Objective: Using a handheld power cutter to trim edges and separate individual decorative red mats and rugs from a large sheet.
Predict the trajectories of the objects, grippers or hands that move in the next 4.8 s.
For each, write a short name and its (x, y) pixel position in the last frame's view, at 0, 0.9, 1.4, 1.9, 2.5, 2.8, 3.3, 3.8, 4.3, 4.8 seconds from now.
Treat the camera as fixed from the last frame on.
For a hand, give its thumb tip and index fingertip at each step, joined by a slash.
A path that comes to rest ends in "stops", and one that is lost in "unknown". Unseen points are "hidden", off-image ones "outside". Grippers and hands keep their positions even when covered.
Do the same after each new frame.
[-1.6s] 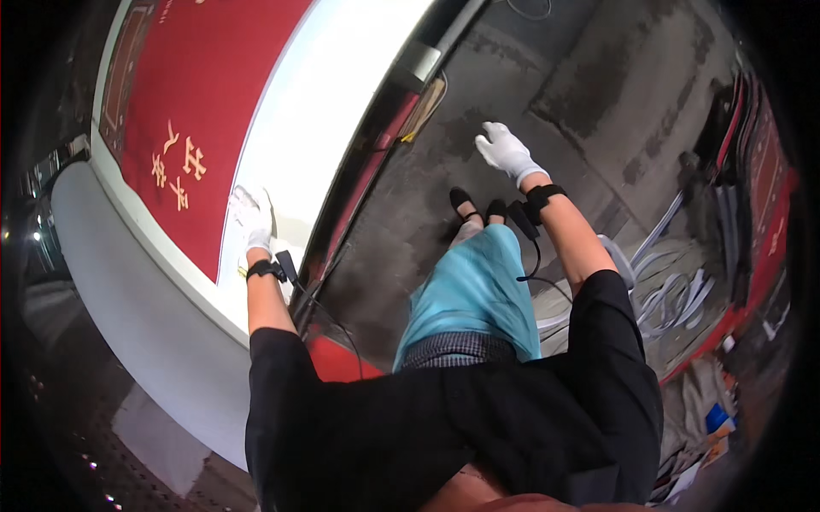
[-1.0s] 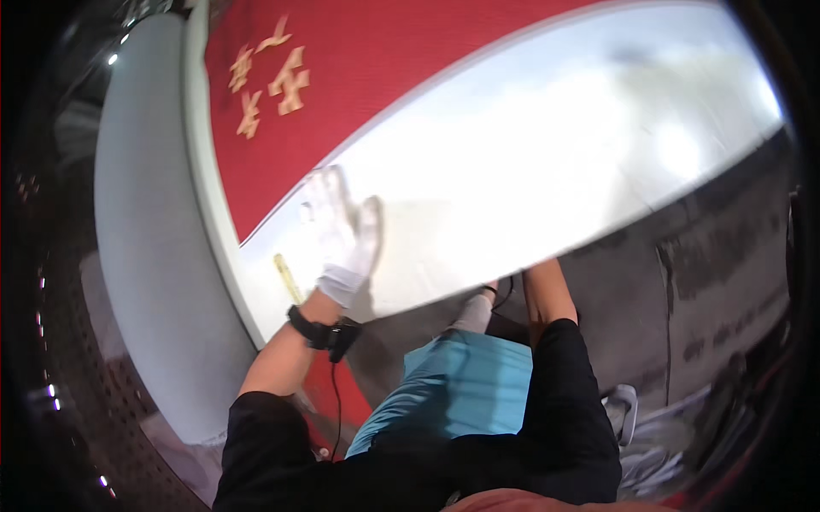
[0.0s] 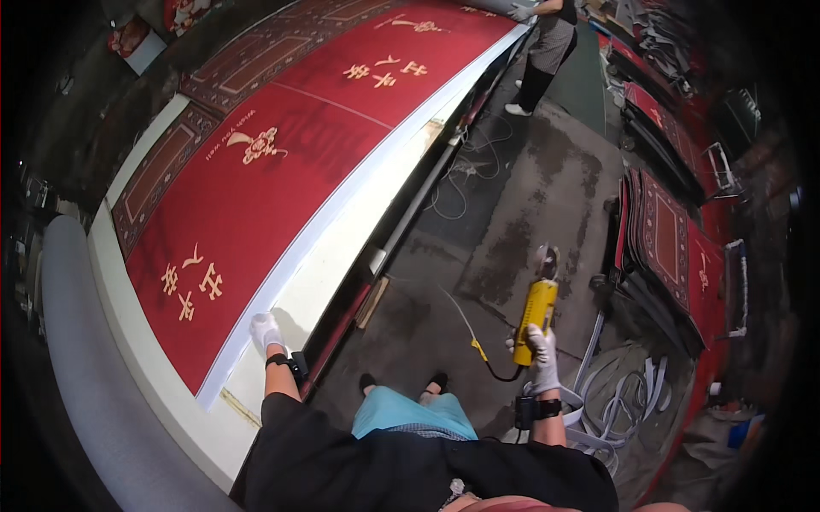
yellow handheld power cutter: (537, 311) (533, 213) (601, 168) (705, 130) (683, 81) (668, 73) (666, 62) (679, 72) (651, 55) (615, 24)
large red and brown printed mat sheet: (301, 109) (288, 93) (339, 77) (352, 54) stops
left hand: (270, 312)/(263, 314) (265, 301)/(272, 297) (293, 273)/(309, 265) (330, 209)/(343, 204) (376, 165)/(385, 165) (390, 145)/(399, 147) (432, 120)/(428, 124) (432, 112)/(428, 116) (441, 97)/(441, 99) (469, 68)/(471, 67)
right hand: (529, 327)/(526, 323) (554, 231)/(511, 214) (618, 201)/(581, 178) (693, 141)/(687, 124) (670, 86)/(669, 79) (660, 80)/(656, 72) (657, 67)/(653, 60) (669, 77)/(665, 69) (646, 61)/(638, 54) (614, 25)/(603, 28)

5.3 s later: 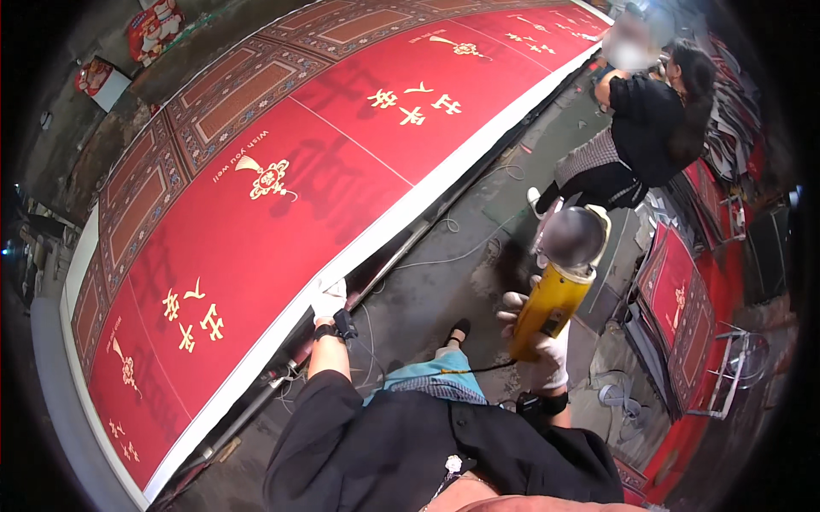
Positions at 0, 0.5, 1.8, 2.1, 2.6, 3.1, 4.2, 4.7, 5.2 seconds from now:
yellow handheld power cutter: (555, 292) (649, 222) (592, 100) (584, 102) (569, 93) (563, 88) (530, 64) (513, 55) (493, 45)
left hand: (310, 281)/(319, 273) (367, 223)/(377, 217) (520, 113)/(517, 110) (527, 100)/(528, 101) (530, 102)/(530, 102) (530, 89)/(534, 98) (469, 70)/(452, 66) (472, 71)/(456, 67) (468, 63)/(454, 57)
right hand: (533, 340)/(532, 281) (630, 254)/(629, 212) (597, 109)/(594, 108) (591, 111)/(588, 107) (579, 101)/(574, 96) (570, 96)/(566, 92) (536, 71)/(535, 69) (519, 60)/(518, 60) (501, 53)/(499, 50)

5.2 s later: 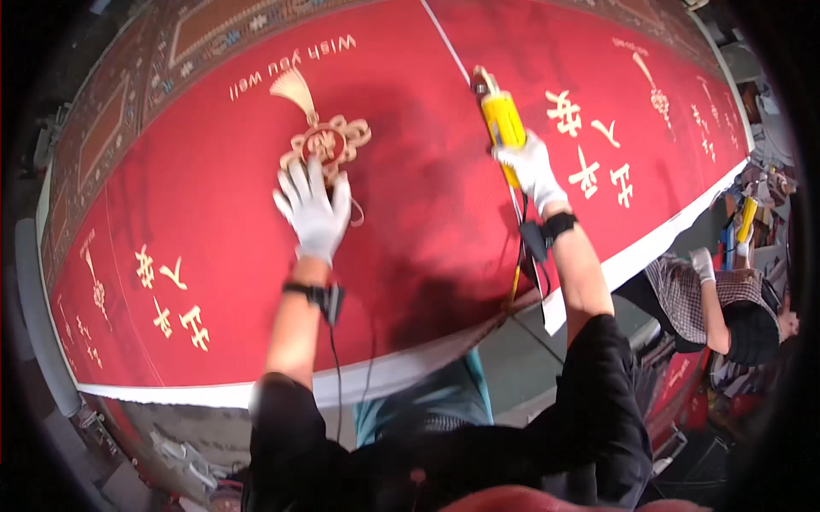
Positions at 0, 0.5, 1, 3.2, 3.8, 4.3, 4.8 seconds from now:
yellow handheld power cutter: (500, 118) (472, 63) (447, 18) hidden hidden outside outside
left hand: (343, 181)/(313, 157) (308, 131)/(281, 118) (309, 137)/(282, 124) (308, 129)/(284, 116) (315, 135)/(289, 122) (418, 72)/(414, 51) (454, 52)/(442, 52)
right hand: (496, 152)/(507, 137) (464, 87)/(476, 80) (438, 36)/(448, 33) unknown

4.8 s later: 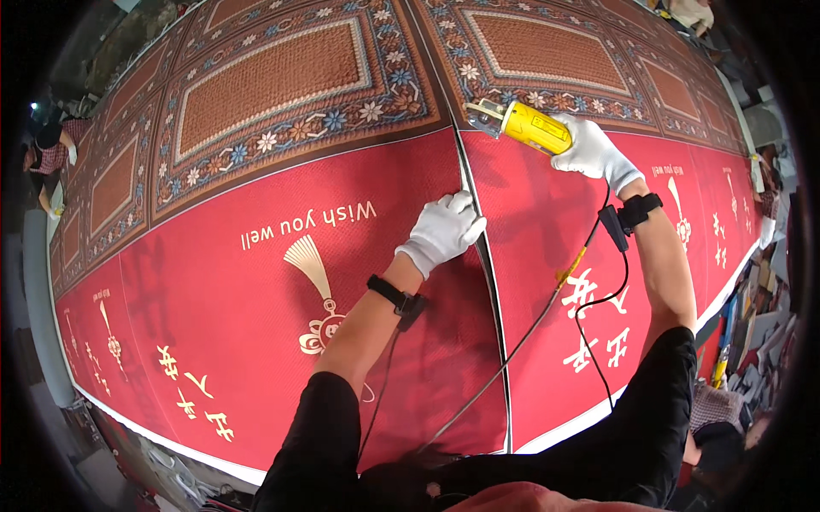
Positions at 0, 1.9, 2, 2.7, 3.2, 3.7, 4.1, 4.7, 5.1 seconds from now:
yellow handheld power cutter: (528, 125) (483, 122) (472, 125) (402, 128) (329, 142) (258, 166) (220, 184) (174, 208) (158, 221)
left hand: (483, 225)/(470, 219) (349, 230)/(308, 216) (352, 231)/(311, 216) (261, 263)/(232, 256) (224, 288)/(202, 288) (226, 286)/(204, 285) (230, 284)/(209, 284) (156, 305)/(143, 309) (163, 303)/(151, 306)
right hand: (561, 163)/(550, 129) (520, 132)/(494, 106) (511, 132)/(482, 106) (448, 137)/(419, 108) (363, 148)/(339, 125) (280, 171)/(265, 152) (239, 189)/(228, 171) (185, 217)/(179, 200) (166, 227)/(162, 210)

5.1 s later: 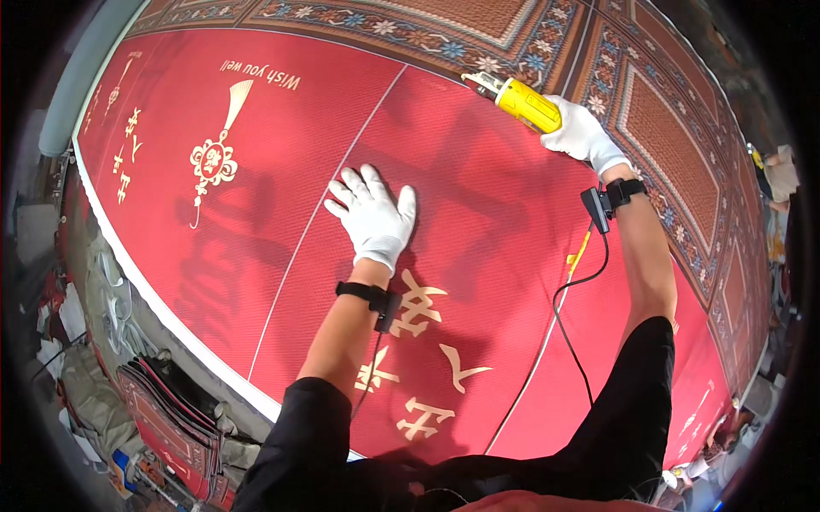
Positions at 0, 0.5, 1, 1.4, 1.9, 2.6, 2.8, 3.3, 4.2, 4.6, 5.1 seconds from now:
yellow handheld power cutter: (521, 102) (441, 62) (371, 41) (328, 29) (273, 22) (229, 17) (215, 19) (191, 21) (171, 24) (163, 25) (156, 27)
left hand: (406, 189)/(360, 166) (425, 195)/(379, 168) (201, 115)/(188, 113) (203, 116)/(184, 113) (207, 118)/(195, 110) (176, 115)/(181, 102) (133, 90)/(127, 90) (141, 92)/(131, 92) (143, 92)/(137, 91) (142, 92)/(142, 87) (109, 85)/(107, 87)
right hand: (545, 135)/(540, 100) (468, 87)/(467, 59) (392, 59)/(393, 32) (339, 45)/(348, 24) (283, 30)/(288, 15) (227, 25)/(236, 9) (216, 27)/(224, 12) (191, 28)/(199, 15) (171, 31)/(177, 20) (163, 32)/(170, 19) (153, 32)/(160, 21)

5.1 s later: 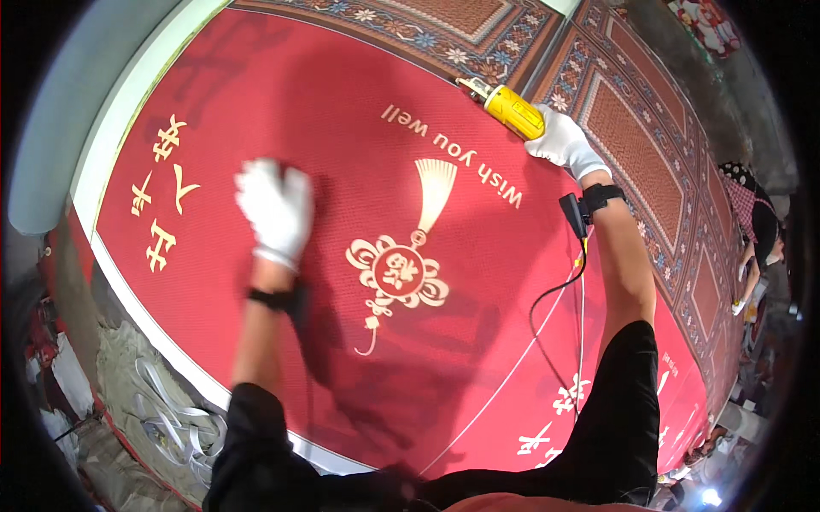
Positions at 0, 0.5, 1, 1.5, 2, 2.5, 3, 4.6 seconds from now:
yellow handheld power cutter: (509, 110) (431, 59) (362, 27) (312, 10) outside outside outside (121, 466)
large red and brown printed mat sheet: (455, 198) (455, 198) (455, 198) (455, 198) (455, 198) (455, 198) (455, 198) (290, 282)
left hand: (291, 186)/(265, 180) (252, 157)/(217, 147) (263, 159)/(234, 143) (289, 176)/(267, 147) (219, 81)/(200, 70) (217, 82)/(204, 68) (193, 136)/(191, 110) (112, 207)/(121, 210)
right hand: (524, 137)/(523, 104) (458, 87)/(458, 58) (385, 46)/(390, 21) (325, 24)/(333, 4) (275, 11)/outside (218, 11)/outside outside (108, 460)/(119, 451)

